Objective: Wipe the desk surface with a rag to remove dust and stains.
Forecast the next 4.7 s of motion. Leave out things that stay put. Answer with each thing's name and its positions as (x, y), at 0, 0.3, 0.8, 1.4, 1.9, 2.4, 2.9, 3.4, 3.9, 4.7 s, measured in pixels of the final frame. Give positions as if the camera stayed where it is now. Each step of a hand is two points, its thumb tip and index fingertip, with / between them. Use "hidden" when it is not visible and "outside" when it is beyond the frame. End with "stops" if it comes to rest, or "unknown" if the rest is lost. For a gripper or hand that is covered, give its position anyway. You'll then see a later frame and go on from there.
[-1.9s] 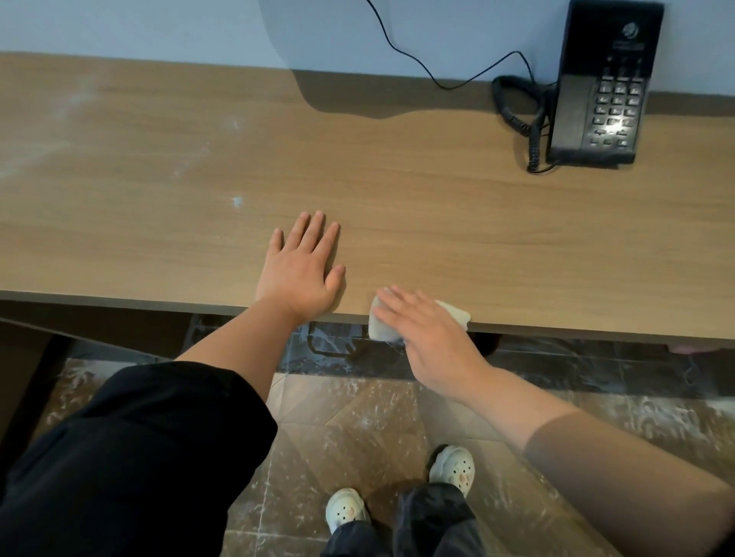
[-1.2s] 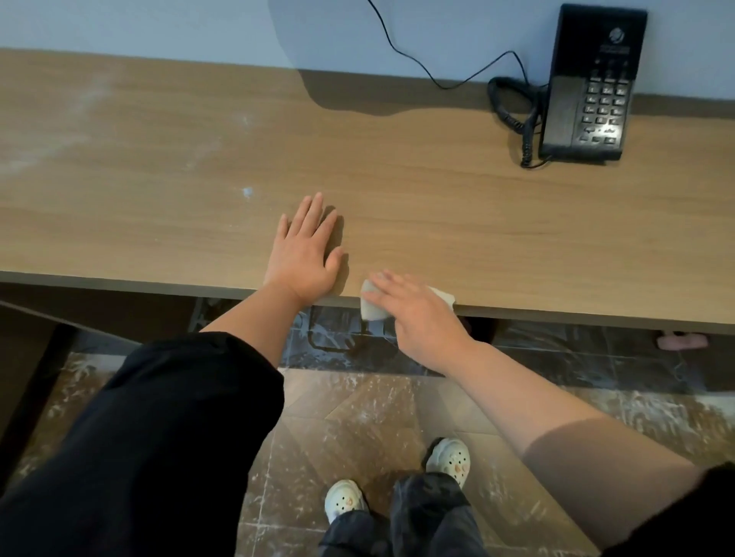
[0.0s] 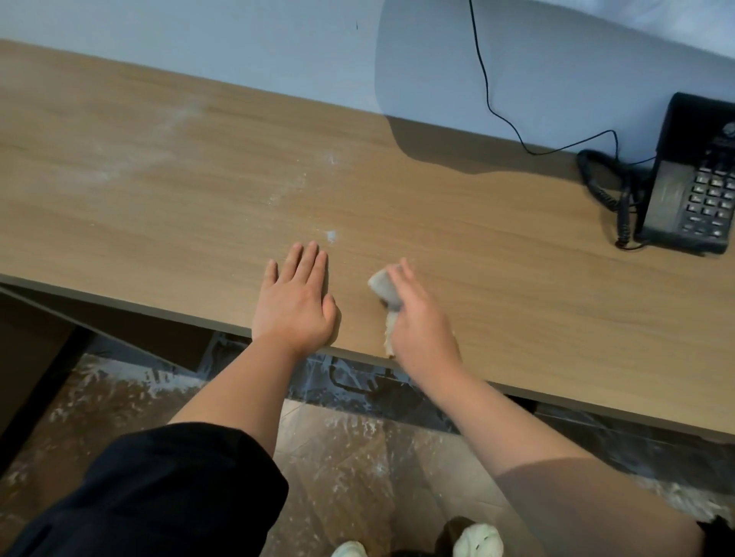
small off-white rag: (394, 304) (459, 219) (408, 237) (388, 374) (397, 357) (419, 347) (437, 320) (446, 324) (429, 341) (422, 315)
left hand: (330, 287)/(321, 244) (331, 287)/(320, 244) (332, 288)/(322, 245) (327, 287)/(321, 246) (329, 286)/(321, 245) (329, 285)/(321, 245) (343, 282)/(335, 241) (468, 322)/(435, 276) (443, 339)/(431, 299) (383, 288)/(376, 244)
right hand: (406, 305)/(395, 253) (450, 221)/(457, 183) (411, 240)/(381, 216) (400, 372)/(361, 347) (393, 370)/(357, 339) (411, 358)/(384, 326) (477, 283)/(486, 243) (520, 304)/(529, 274) (518, 306)/(527, 273) (467, 273)/(479, 245)

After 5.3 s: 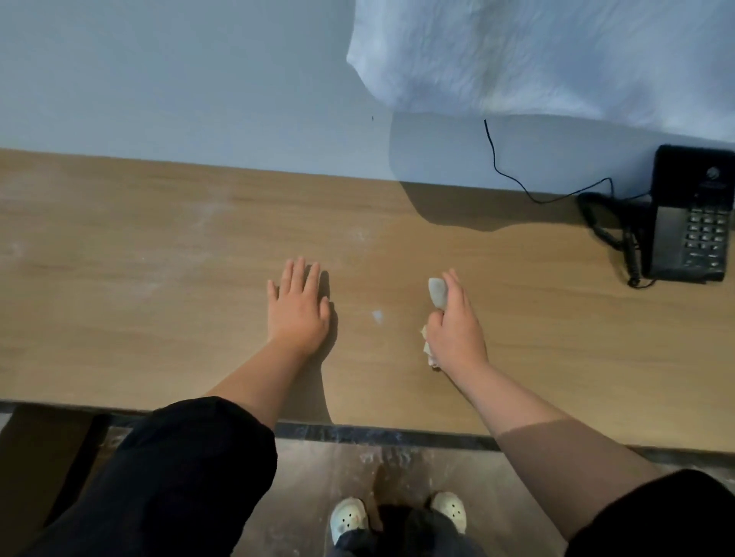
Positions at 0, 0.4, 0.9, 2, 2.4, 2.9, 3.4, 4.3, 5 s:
small off-white rag: (439, 316) (440, 260) (402, 201) (360, 197) (330, 208) (346, 292) (358, 286) (386, 232) (330, 297)
left hand: (323, 293)/(313, 259) (290, 261)/(276, 236) (291, 262)/(277, 235) (294, 261)/(279, 237) (289, 263)/(276, 236) (289, 264)/(277, 237) (294, 265)/(278, 238) (285, 265)/(278, 237) (270, 263)/(260, 238)
right hand: (439, 309)/(445, 269) (435, 258)/(446, 234) (399, 193)/(399, 192) (346, 188)/(352, 177) (325, 213)/(311, 202) (347, 288)/(321, 283) (360, 291)/(337, 281) (390, 221)/(376, 208) (341, 294)/(317, 302)

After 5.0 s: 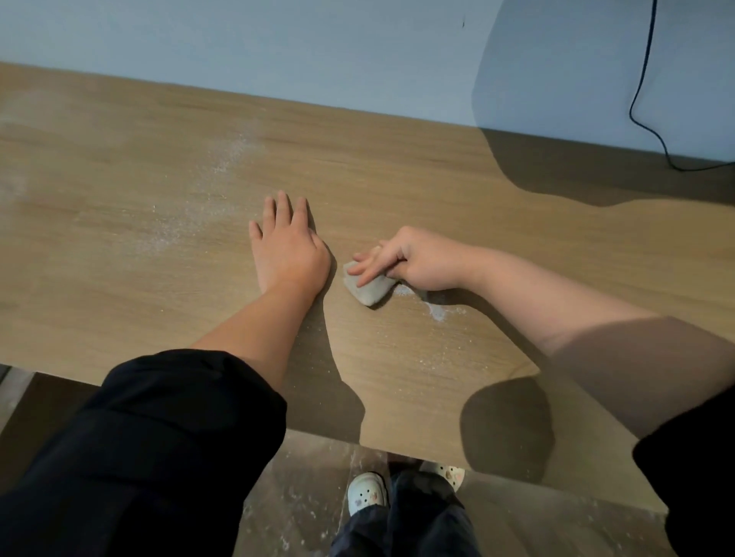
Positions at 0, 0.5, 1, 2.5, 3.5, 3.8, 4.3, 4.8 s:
small off-white rag: (377, 280) (465, 222) (455, 282) (428, 335) (351, 266) (392, 348) (482, 274) (487, 274)
left hand: (303, 226)/(294, 192) (304, 224)/(295, 191) (333, 272)/(338, 226) (335, 363)/(329, 303) (329, 363)/(312, 301) (328, 372)/(312, 302) (330, 368)/(313, 303) (328, 363)/(313, 301)
right hand: (390, 275)/(359, 283) (461, 206)/(432, 196) (459, 291)/(430, 272) (431, 359)/(460, 302) (380, 271)/(323, 258) (420, 345)/(360, 348) (489, 288)/(466, 241) (502, 282)/(486, 232)

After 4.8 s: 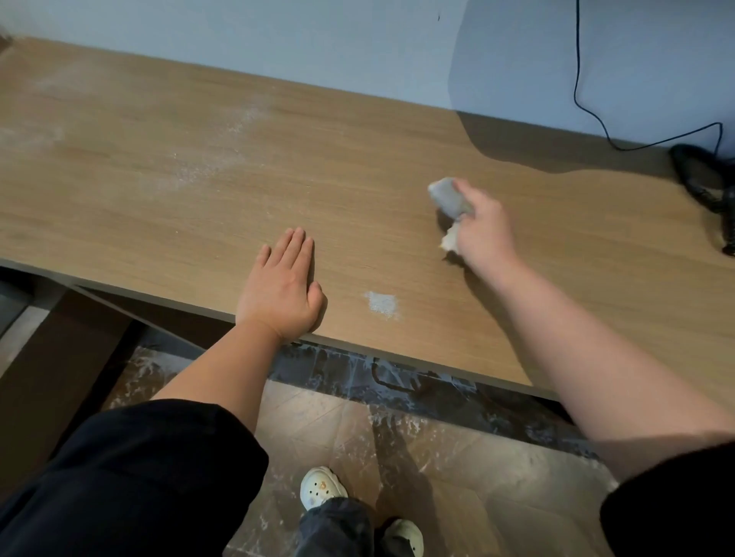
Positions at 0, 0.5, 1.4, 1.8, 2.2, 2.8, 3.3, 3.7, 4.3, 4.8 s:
small off-white rag: (454, 212) (457, 230) (636, 284) (563, 312) (626, 297) (485, 286) (373, 294) (380, 280) (361, 312) (419, 261)
left hand: (317, 276)/(307, 231) (318, 278)/(309, 233) (513, 310)/(509, 262) (504, 310)/(504, 263) (459, 302)/(464, 257) (297, 261)/(284, 221) (292, 266)/(281, 227) stops
right hand: (465, 217)/(453, 177) (458, 241)/(442, 203) (624, 294)/(629, 255) (581, 323)/(556, 276) (605, 296)/(617, 266) (477, 287)/(498, 249) (375, 298)/(356, 254) (391, 283)/(373, 234) (338, 322)/(317, 292) (399, 254)/(399, 223)

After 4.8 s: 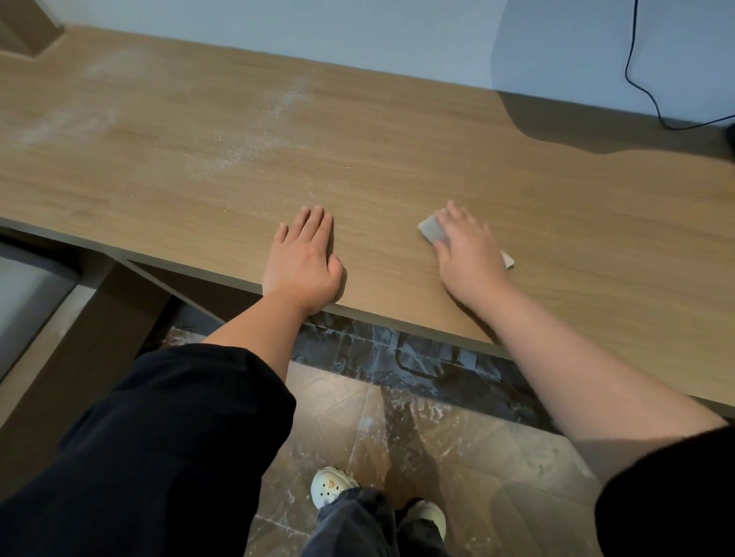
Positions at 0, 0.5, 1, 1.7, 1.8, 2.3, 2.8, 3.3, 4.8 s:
small off-white rag: (459, 241) (479, 217) (481, 230) (356, 185) (335, 180) (405, 144) (327, 111) (350, 88) (301, 154)
left hand: (334, 247)/(324, 207) (333, 248)/(325, 207) (336, 244)/(326, 204) (242, 160)/(241, 127) (241, 153)/(240, 122) (243, 144)/(238, 117) stops
right hand: (440, 234)/(440, 203) (482, 208)/(484, 178) (472, 230)/(487, 194) (347, 184)/(363, 146) (331, 188)/(333, 143) (397, 144)/(411, 113) (333, 107)/(329, 79) (348, 88)/(345, 66) (296, 162)/(279, 141)

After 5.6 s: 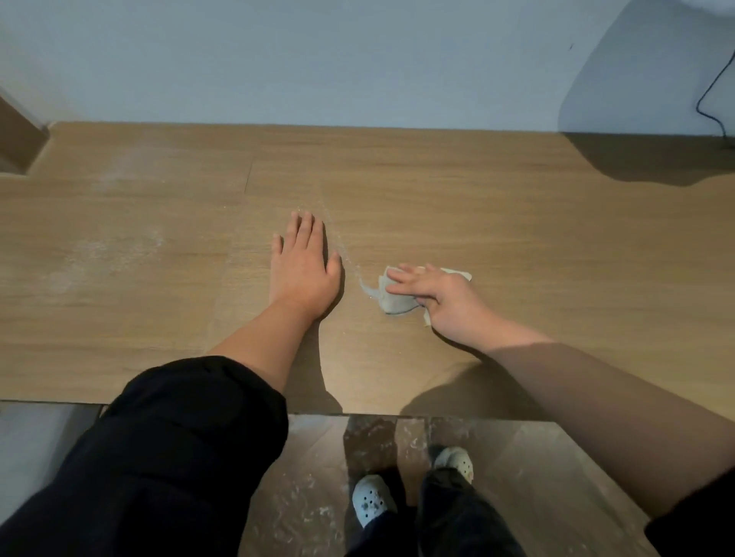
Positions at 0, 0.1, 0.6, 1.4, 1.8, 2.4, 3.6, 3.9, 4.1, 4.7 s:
small off-white rag: (416, 291) (416, 298) (578, 342) (605, 374) (463, 354) (462, 307) (342, 180) (318, 221) (346, 274) (400, 231)
left hand: (332, 249)/(313, 217) (338, 259)/(324, 220) (360, 338)/(343, 290) (350, 329)/(339, 285) (347, 328)/(331, 284) (306, 326)/(286, 285) stops
right hand: (422, 296)/(389, 284) (421, 303)/(387, 292) (570, 358)/(575, 301) (595, 391)/(605, 333) (458, 369)/(471, 305) (447, 313)/(465, 261) (338, 191)/(326, 158) (343, 227)/(292, 217) (369, 273)/(317, 270) (389, 242)/(374, 217)

